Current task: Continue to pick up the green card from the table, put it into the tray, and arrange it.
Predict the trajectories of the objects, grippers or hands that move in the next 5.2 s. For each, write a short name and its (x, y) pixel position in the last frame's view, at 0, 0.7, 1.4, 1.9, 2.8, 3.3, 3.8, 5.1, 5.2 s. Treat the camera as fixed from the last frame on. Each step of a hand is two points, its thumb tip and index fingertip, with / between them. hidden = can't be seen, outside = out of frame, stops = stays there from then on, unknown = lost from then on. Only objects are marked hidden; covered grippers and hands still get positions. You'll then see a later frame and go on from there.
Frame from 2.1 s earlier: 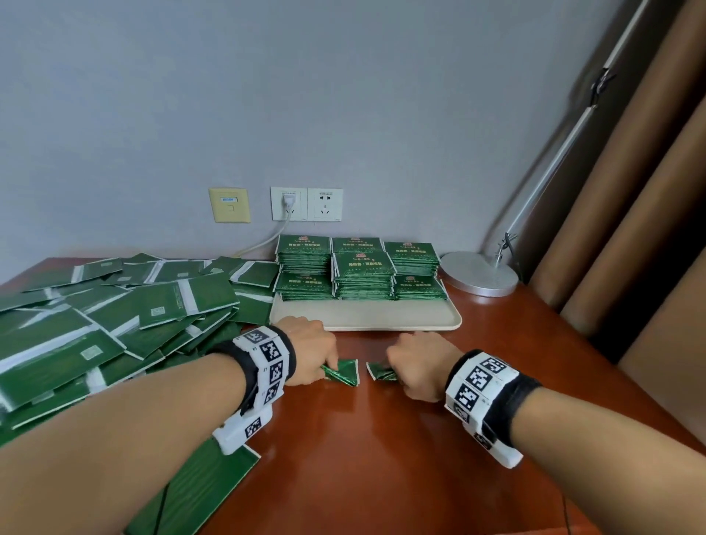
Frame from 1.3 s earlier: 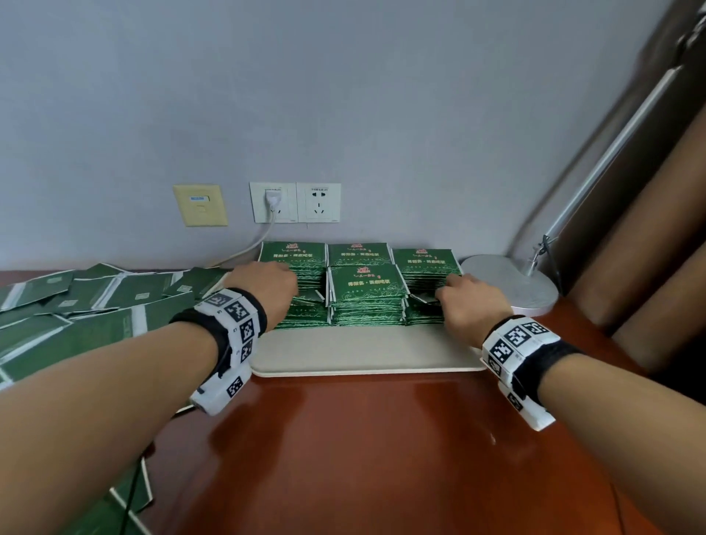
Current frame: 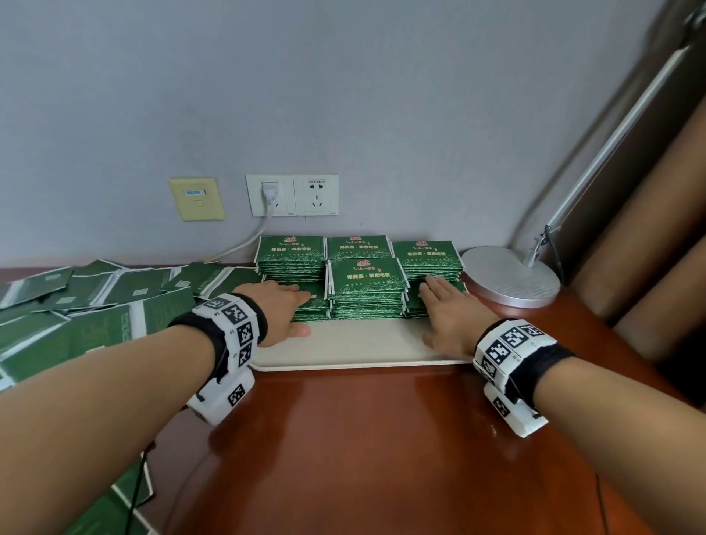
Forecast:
green card: hidden (101, 484) (94, 485) (189, 497) (275, 469) (277, 464) (281, 466) (294, 463) (299, 464)
green card: outside outside outside (327, 528) (394, 492) (396, 488) (396, 484) (359, 517) (355, 515)
left hand: (311, 327)/(310, 292) (110, 447)/(135, 415) (51, 509)/(116, 463) (146, 497)/(228, 464) (287, 462)/(301, 394) (289, 465)/(301, 380) (296, 462)/(278, 392) (261, 474)/(306, 419) (281, 474)/(304, 420)
right hand: (422, 332)/(422, 281) (220, 498)/(233, 444) outside/(138, 506) (318, 490)/(313, 430) (388, 466)/(379, 414) (389, 468)/(377, 402) (384, 468)/(375, 408) (402, 513)/(381, 475) (386, 510)/(378, 475)

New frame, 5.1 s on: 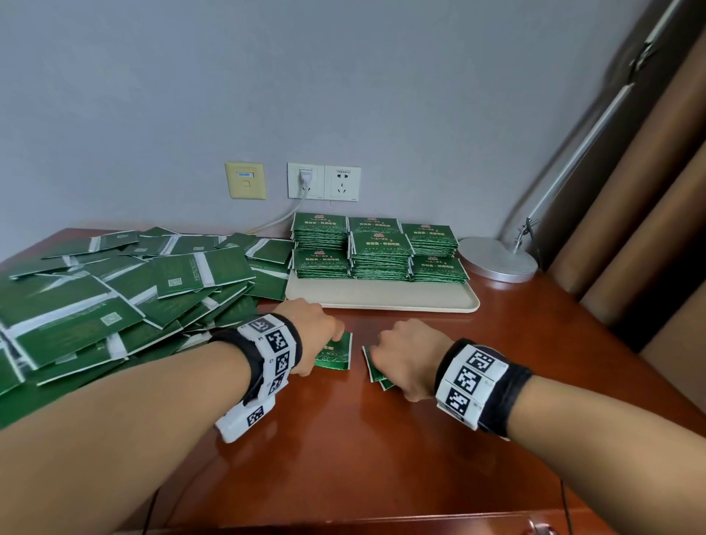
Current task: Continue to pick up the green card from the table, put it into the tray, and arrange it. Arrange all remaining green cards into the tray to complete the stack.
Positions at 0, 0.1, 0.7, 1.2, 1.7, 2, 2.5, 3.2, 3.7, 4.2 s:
green card: (331, 351) (335, 351) (337, 349) (335, 346) (329, 259) (328, 235) (336, 255) (333, 254) (321, 255) (321, 255)
green card: (379, 368) (378, 365) (374, 366) (372, 366) (409, 265) (434, 243) (423, 257) (421, 258) (438, 261) (438, 261)
green card: hidden hidden hidden hidden hidden hidden hidden hidden (195, 368) (97, 423)
left hand: (306, 361)/(336, 332) (320, 361)/(335, 333) (333, 358)/(335, 338) (320, 343)/(338, 336) (320, 255)/(312, 262) (315, 230)/(309, 239) (333, 270)/(338, 254) (318, 270)/(333, 245) (266, 295)/(259, 267) (127, 391)/(122, 368)
right hand: (406, 385)/(392, 364) (395, 382)/(390, 364) (397, 378)/(383, 359) (385, 371)/(381, 356) (422, 269)/(412, 267) (448, 245)/(440, 244) (425, 270)/(420, 265) (423, 276)/(420, 262) (355, 293)/(360, 285) (206, 374)/(203, 360)

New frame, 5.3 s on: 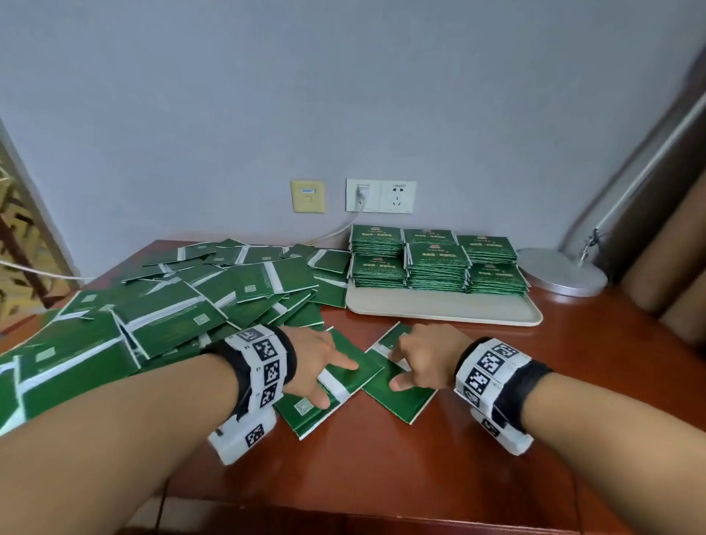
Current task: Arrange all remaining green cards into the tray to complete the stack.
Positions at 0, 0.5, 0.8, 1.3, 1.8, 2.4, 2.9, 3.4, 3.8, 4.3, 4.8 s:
green card: (329, 381) (382, 388) (396, 385) (393, 386) (393, 379) (407, 362) (411, 375) (422, 374) (425, 373) (425, 371) (426, 363)
green card: (399, 373) (485, 383) (497, 386) (496, 385) (499, 381) (494, 371) (488, 379) (487, 386) (488, 390) (481, 381) (484, 370)
left hand: (335, 403)/(361, 360) (388, 369)/(404, 345) (401, 368)/(416, 346) (392, 372)/(397, 332) (396, 361)/(402, 320) (395, 334)/(401, 329) (404, 392)/(417, 357) (410, 384)/(419, 357) (409, 380)/(417, 357) (403, 374)/(415, 359) (411, 361)/(412, 358)
right hand: (390, 385)/(403, 369) (489, 402)/(466, 371) (489, 377)/(487, 370) (486, 375)/(469, 341) (485, 374)/(467, 345) (489, 348)/(477, 339) (503, 412)/(498, 389) (506, 394)/(496, 379) (510, 400)/(490, 378) (494, 382)/(477, 363) (494, 371)/(479, 362)

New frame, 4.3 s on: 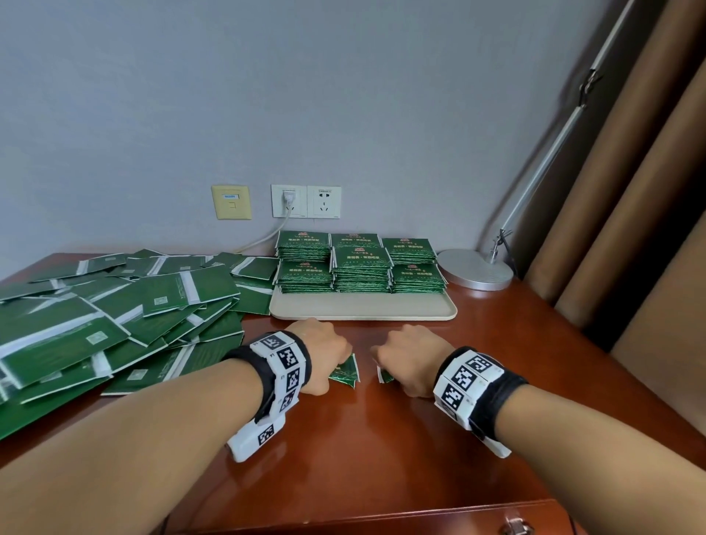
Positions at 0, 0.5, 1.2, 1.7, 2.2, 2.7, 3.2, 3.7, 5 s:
green card: (343, 372) (343, 362) (309, 255) (316, 268) (318, 266) (302, 267) stops
green card: (385, 374) (386, 365) (407, 258) (402, 265) (402, 265) (413, 268) stops
green card: (189, 289) (189, 289) (189, 289) (189, 289) (189, 289) (189, 289) (189, 289) (189, 289) (207, 347)
green card: (178, 365) (178, 365) (178, 365) (178, 365) (178, 365) (178, 365) (178, 365) (178, 372) (214, 408)
left hand: (318, 376)/(332, 360) (325, 363)/(326, 359) (297, 252)/(306, 249) (313, 277)/(315, 265) (316, 276)/(317, 263) (293, 283)/(293, 267) (157, 352)/(145, 352) (150, 370)/(166, 345) (190, 371)/(197, 353)
right hand: (405, 375)/(391, 358) (404, 364)/(392, 357) (419, 259)/(405, 255) (402, 278)/(399, 271) (406, 278)/(399, 267) (394, 282)/(389, 275) (243, 355)/(233, 341) (202, 396)/(196, 370) (232, 425)/(212, 394)

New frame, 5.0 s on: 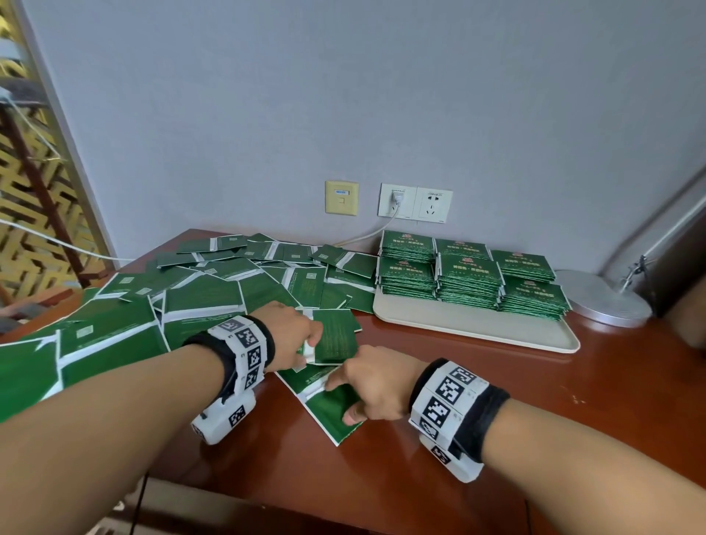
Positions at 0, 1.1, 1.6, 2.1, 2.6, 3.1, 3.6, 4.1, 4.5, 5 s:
green card: (312, 334) (396, 391) (401, 388) (403, 385) (414, 363) (427, 389) (431, 389) (424, 387) stops
green card: (325, 397) (519, 416) (509, 414) (507, 408) (501, 388) (479, 393) (469, 403) (473, 402) (472, 403) (475, 392)
left hand: (306, 358)/(312, 341) (420, 393)/(410, 380) (411, 373)/(425, 347) (415, 373)/(411, 339) (419, 344)/(424, 337) (430, 421)/(437, 374) (417, 404)/(420, 381) (398, 393)/(435, 371) (392, 387)/(433, 375) (410, 380)/(432, 378)
right hand: (346, 420)/(327, 385) (496, 404)/(505, 393) (503, 396)/(493, 362) (498, 395)/(493, 357) (502, 365)/(509, 354) (504, 424)/(504, 402) (495, 417)/(481, 393) (503, 422)/(485, 396) (505, 416)/(467, 377) (501, 401)/(473, 382)

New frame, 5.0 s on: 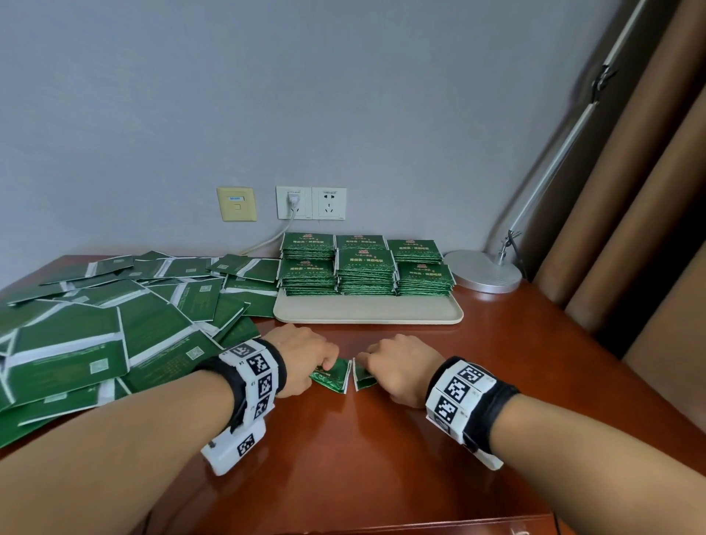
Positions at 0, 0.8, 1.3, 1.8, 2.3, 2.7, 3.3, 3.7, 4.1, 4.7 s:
green card: (330, 375) (312, 256) (320, 270) (321, 269) (311, 267) stops
green card: (366, 374) (414, 255) (408, 266) (407, 266) (418, 269) stops
green card: (161, 341) hidden hidden hidden hidden hidden (188, 355) (191, 368) (187, 372) (259, 404)
green card: hidden hidden hidden hidden hidden hidden (229, 329) (234, 331) (257, 367) (368, 380)
left hand: (304, 375)/(325, 369) (307, 251)/(310, 246) (315, 275)/(319, 264) (318, 273)/(320, 261) (308, 282)/(310, 261) (242, 319)/(235, 300) (181, 395)/(180, 379) (189, 404)/(203, 369) (189, 422)/(189, 366) (246, 387)/(268, 357)
right hand: (388, 378)/(365, 365) (429, 255)/(421, 256) (411, 277)/(415, 275) (414, 273)/(409, 263) (416, 277)/(412, 268) (331, 312)/(330, 303) (240, 375)/(226, 326) (242, 371)/(231, 330) (253, 376)/(279, 368) (337, 374)/(377, 364)

